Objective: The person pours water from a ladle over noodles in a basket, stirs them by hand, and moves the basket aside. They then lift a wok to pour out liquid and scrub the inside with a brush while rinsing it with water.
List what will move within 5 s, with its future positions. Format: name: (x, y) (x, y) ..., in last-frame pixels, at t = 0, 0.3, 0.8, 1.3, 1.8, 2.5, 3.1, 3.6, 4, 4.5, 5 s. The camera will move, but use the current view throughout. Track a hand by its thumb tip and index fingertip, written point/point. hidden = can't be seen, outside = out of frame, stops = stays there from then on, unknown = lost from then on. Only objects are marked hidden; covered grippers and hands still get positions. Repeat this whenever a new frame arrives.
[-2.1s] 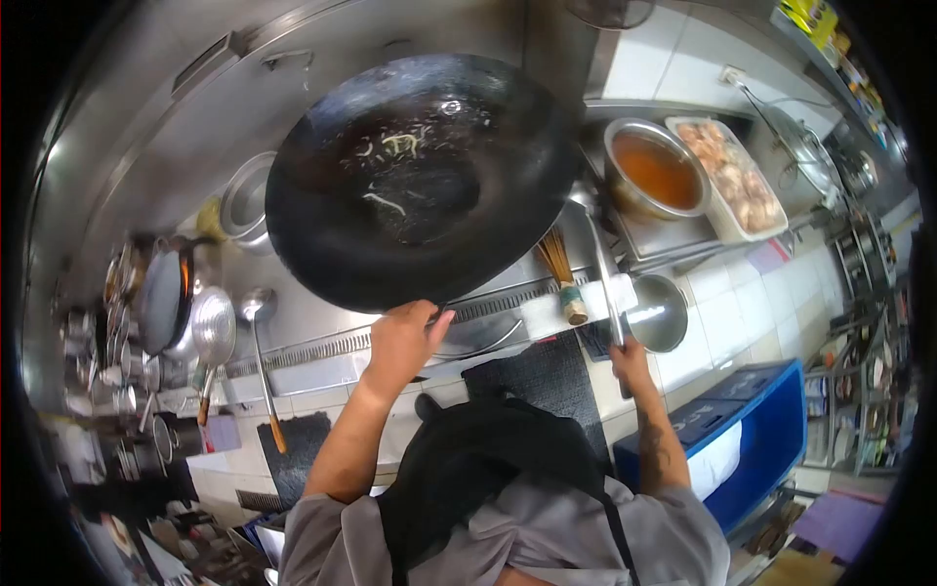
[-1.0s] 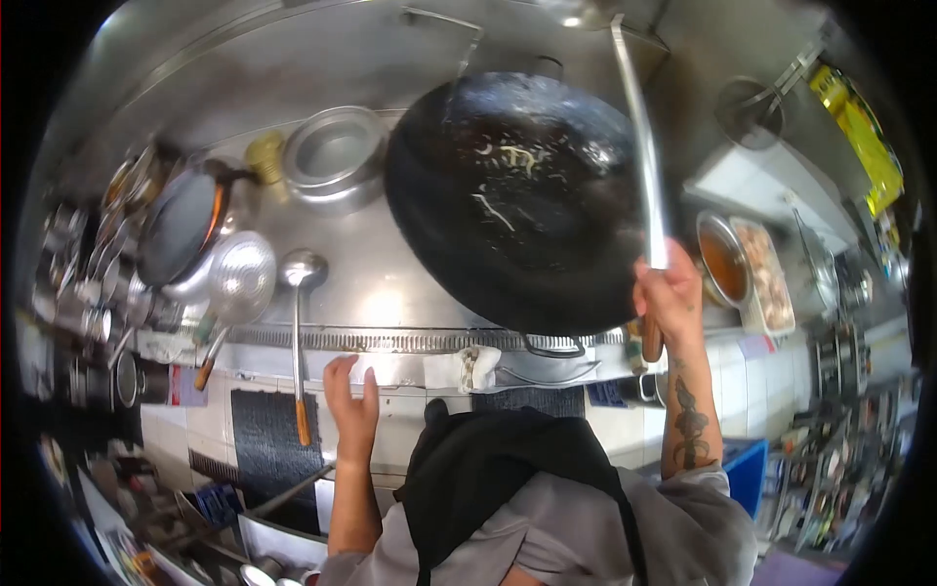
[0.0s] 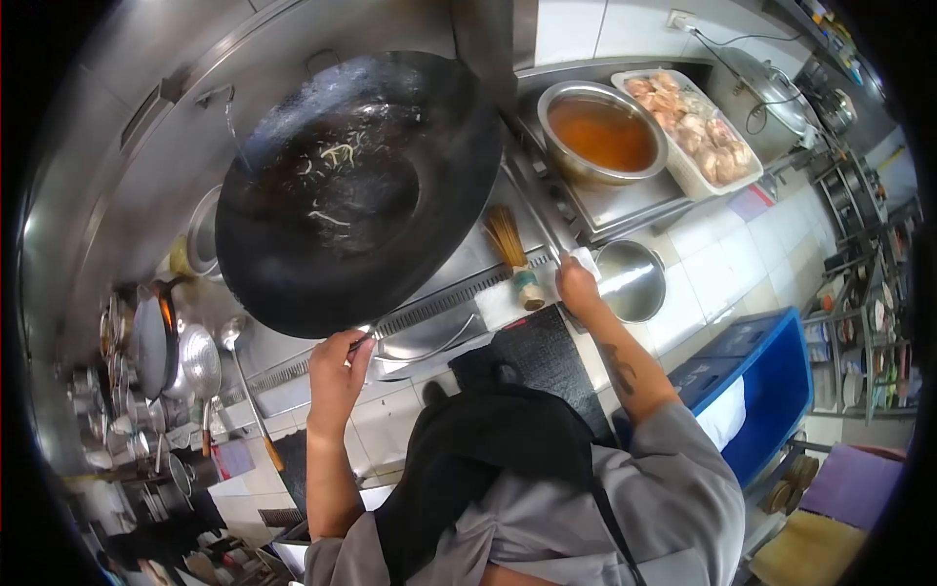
long steel ladle: (534, 212) (533, 206) (532, 245) stops
bamboo wok brush: (514, 255) (514, 255) (513, 252) (573, 249) (387, 239) (394, 155) (328, 255) (313, 178) (328, 158) (388, 166) (298, 223)
left hand: (373, 343)/(362, 339) (377, 343)/(364, 342) (369, 343)/(357, 341) (364, 346)/(352, 345) (360, 351)/(348, 353) (355, 348)/(340, 353) stops
right hand: (561, 272)/(563, 253) (561, 263)/(562, 246) (508, 278)/(521, 257) (620, 276)/(589, 274) (419, 226)/(416, 216) (416, 152)/(415, 142) (348, 240)/(340, 233) (327, 181)/(332, 170) (346, 163)/(354, 157) (416, 165)/(415, 155) (328, 224)/(327, 216)

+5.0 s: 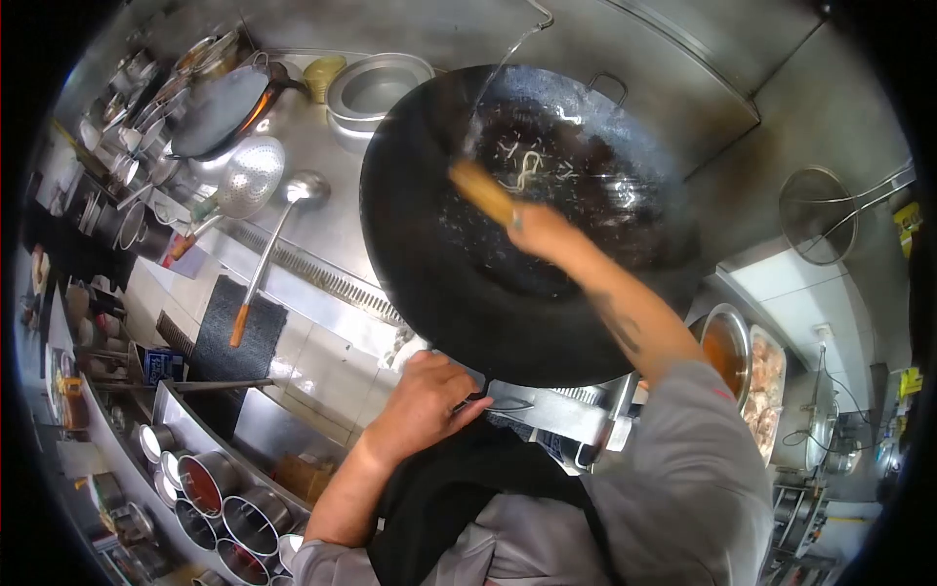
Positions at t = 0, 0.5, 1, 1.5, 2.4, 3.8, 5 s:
large black wok: (527, 224) (511, 220) (507, 219) (512, 221) (511, 223) (508, 223) (519, 219)
bamboo wok brush: (490, 198) (546, 230) (550, 207) (520, 146) (565, 179) (508, 181) (625, 191)
right hand: (513, 230)/(515, 220) (568, 258)/(573, 250) (572, 229)/(577, 216) (524, 179)/(531, 182) (569, 211)/(579, 208) (526, 216)/(530, 200) (635, 219)/(635, 201)

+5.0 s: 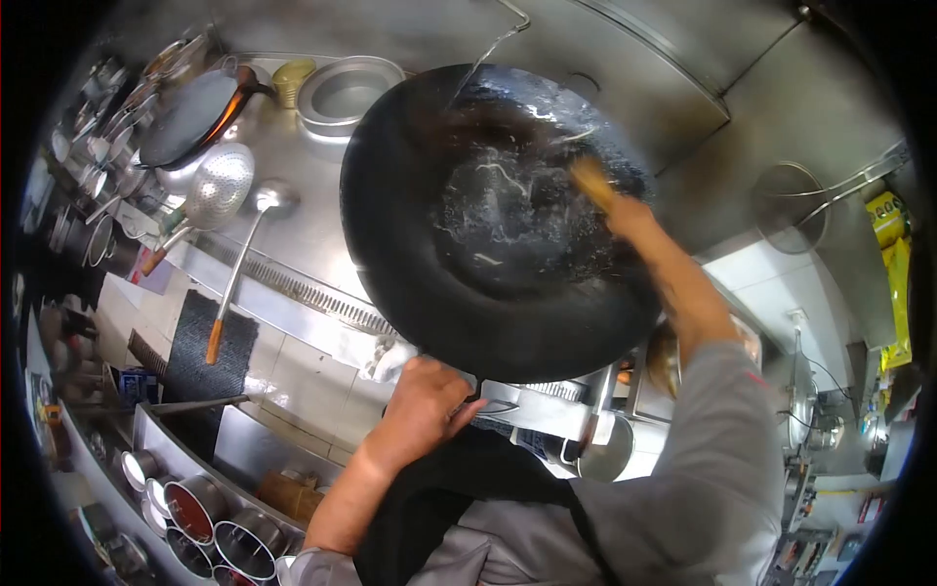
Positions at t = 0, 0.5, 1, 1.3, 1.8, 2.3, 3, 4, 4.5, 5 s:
large black wok: (504, 223) (500, 227) (498, 227) (495, 226) (496, 224) (500, 225) (492, 222) (507, 227) (485, 226) (464, 231)
bamboo wok brush: (599, 190) (524, 290) (539, 210) (525, 224) (504, 179) (482, 148) (532, 168) (589, 155) (519, 41) (487, 129)
steel swivel faucet: (514, 9) (514, 9) (514, 9) (514, 9) (514, 9) (514, 9) (514, 9) (514, 9) outside outside
left hand: (480, 402)/(468, 395) (480, 404)/(468, 397) (482, 403)/(471, 395) (481, 407)/(469, 398) (481, 406)/(469, 399) (481, 408)/(469, 401) (479, 407)/(466, 398) (487, 407)/(475, 401) (484, 410)/(473, 403) (454, 402)/(436, 386)
right hand: (610, 218)/(609, 200) (556, 320)/(545, 288) (556, 231)/(557, 223) (553, 252)/(548, 234) (524, 203)/(530, 193) (489, 188)/(494, 183) (540, 194)/(549, 187) (601, 179)/(603, 175) (514, 34)/(523, 53) (511, 158)/(520, 155)

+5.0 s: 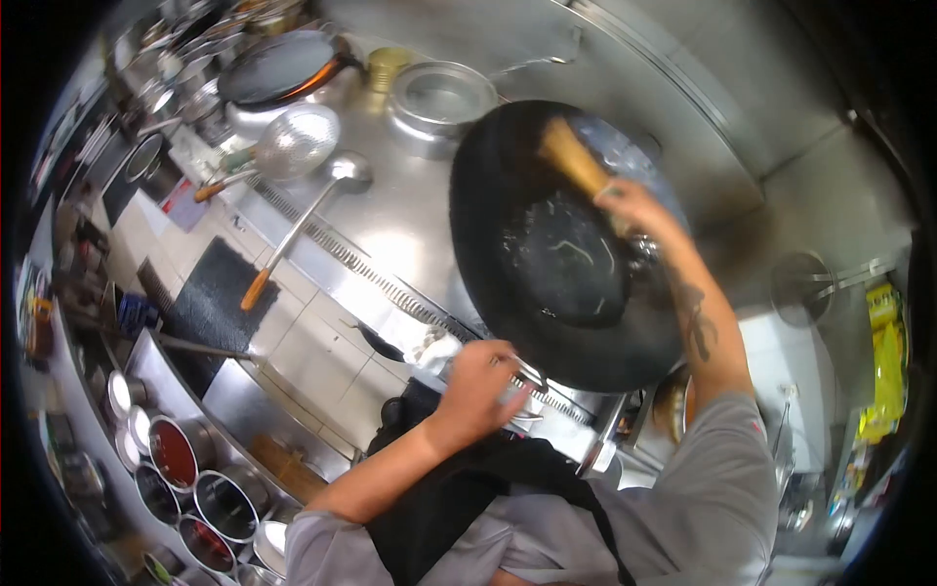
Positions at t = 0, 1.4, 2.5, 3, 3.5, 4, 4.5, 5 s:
large black wok: (574, 246) (704, 316) (702, 257) (685, 230) (689, 257) (674, 320) (622, 305) (639, 290)
bamboo wok brush: (583, 168) (710, 374) (718, 374) (713, 375) (711, 379) (700, 367) (743, 312) (679, 433)
left hand: (530, 386)/(519, 369) (767, 198)/(761, 210) (862, 199)/(858, 192) (856, 174)/(851, 169) (850, 182)/(843, 177) (633, 223)/(630, 241) (456, 296)/(473, 308) (523, 379)/(519, 362)
right hand: (597, 198)/(602, 197) (698, 403)/(699, 390) (705, 388)/(701, 381) (702, 389)/(694, 384) (701, 388)/(694, 386) (696, 387)/(690, 381) (733, 341)/(726, 330) (658, 458)/(659, 447)

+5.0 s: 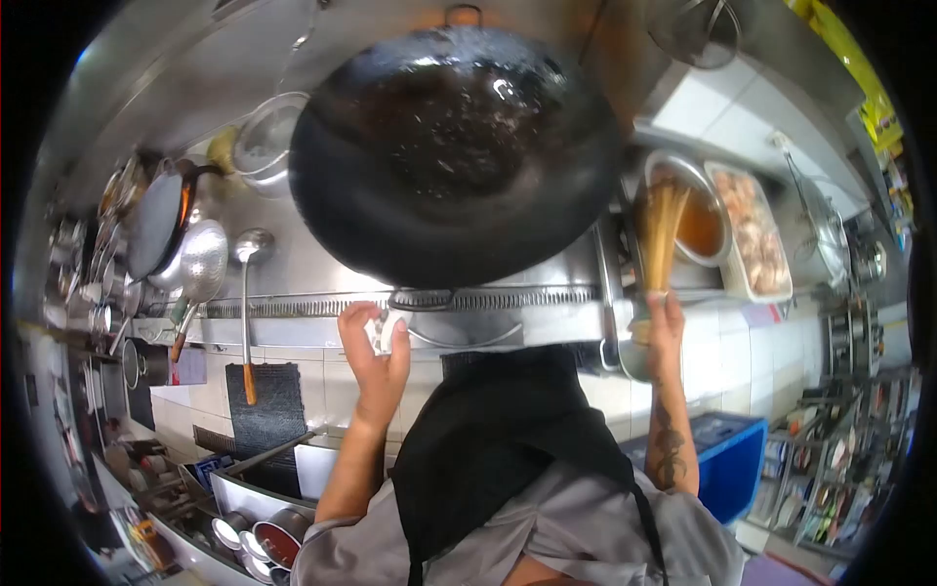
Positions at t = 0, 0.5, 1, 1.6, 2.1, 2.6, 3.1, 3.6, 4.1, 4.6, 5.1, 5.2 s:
large black wok: (455, 158) (474, 168) (471, 166) (460, 168) stops
bamboo wok brush: (659, 256) (612, 301) (584, 278) (609, 320) (611, 333) (595, 328) (591, 324) (611, 313) (590, 319) (644, 308) (671, 56) outside
left hand: (403, 320)/(386, 308) (474, 325)/(463, 320) (483, 317)/(471, 315) (593, 325)/(598, 310) (596, 319)/(596, 313) (588, 313)/(585, 312) (565, 288)/(560, 291) (426, 408)/(412, 393) (359, 386)/(374, 393) (342, 367)/(331, 360) (471, 326)/(453, 324) (473, 323)/(455, 322)
right hand: (650, 297)/(649, 284) (621, 322)/(609, 327) (589, 286)/(582, 294) (626, 346)/(615, 346) (622, 365)/(613, 361) (606, 355)/(597, 355) (603, 348)/(593, 350) (625, 326)/(612, 336) (608, 332)/(597, 341) (664, 334)/(646, 337) (699, 87)/(682, 95) outside

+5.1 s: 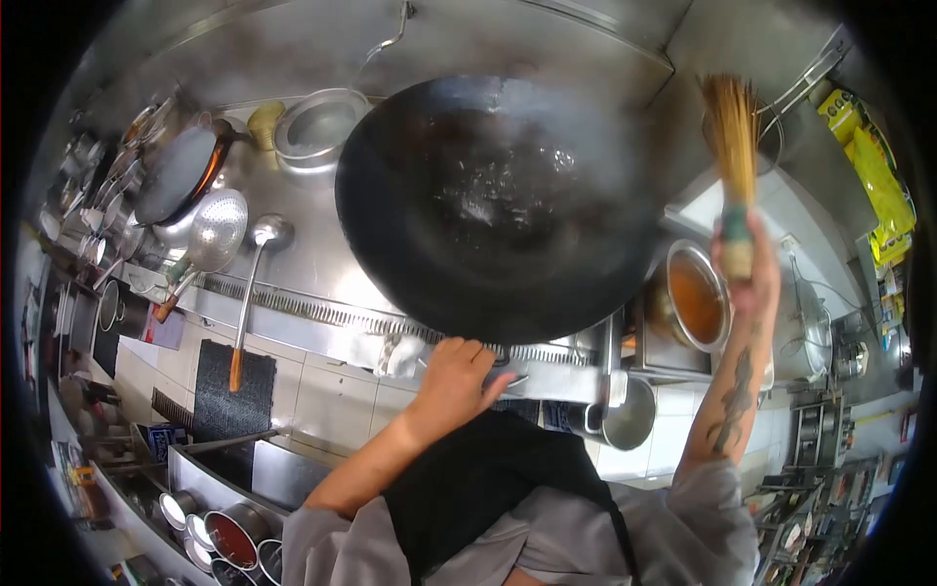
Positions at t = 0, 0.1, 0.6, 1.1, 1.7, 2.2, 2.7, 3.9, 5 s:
large black wok: (499, 209) (500, 210) (490, 214) (490, 212) (491, 213) (488, 213) (491, 209) (461, 183) (463, 189)
bamboo wok brush: (735, 176) (741, 89) (543, 76) (509, 90) (455, 145) (465, 154) (534, 130) (443, 226) (496, 192)
left hand: (507, 372)/(491, 367) (510, 370)/(494, 366) (505, 361)/(486, 363) (500, 360)/(483, 359) (500, 359)/(483, 361) (503, 361)/(485, 361) (499, 359)/(482, 360) (498, 367)/(480, 353) (499, 381)/(483, 360)
right hand: (751, 208)/(733, 210) (753, 114)/(735, 116) (540, 73)/(535, 82) (508, 114)/(513, 115) (472, 168)/(473, 165) (483, 176)/(483, 174) (532, 157)/(535, 159) (473, 245)/(478, 245) (501, 212)/(504, 208)

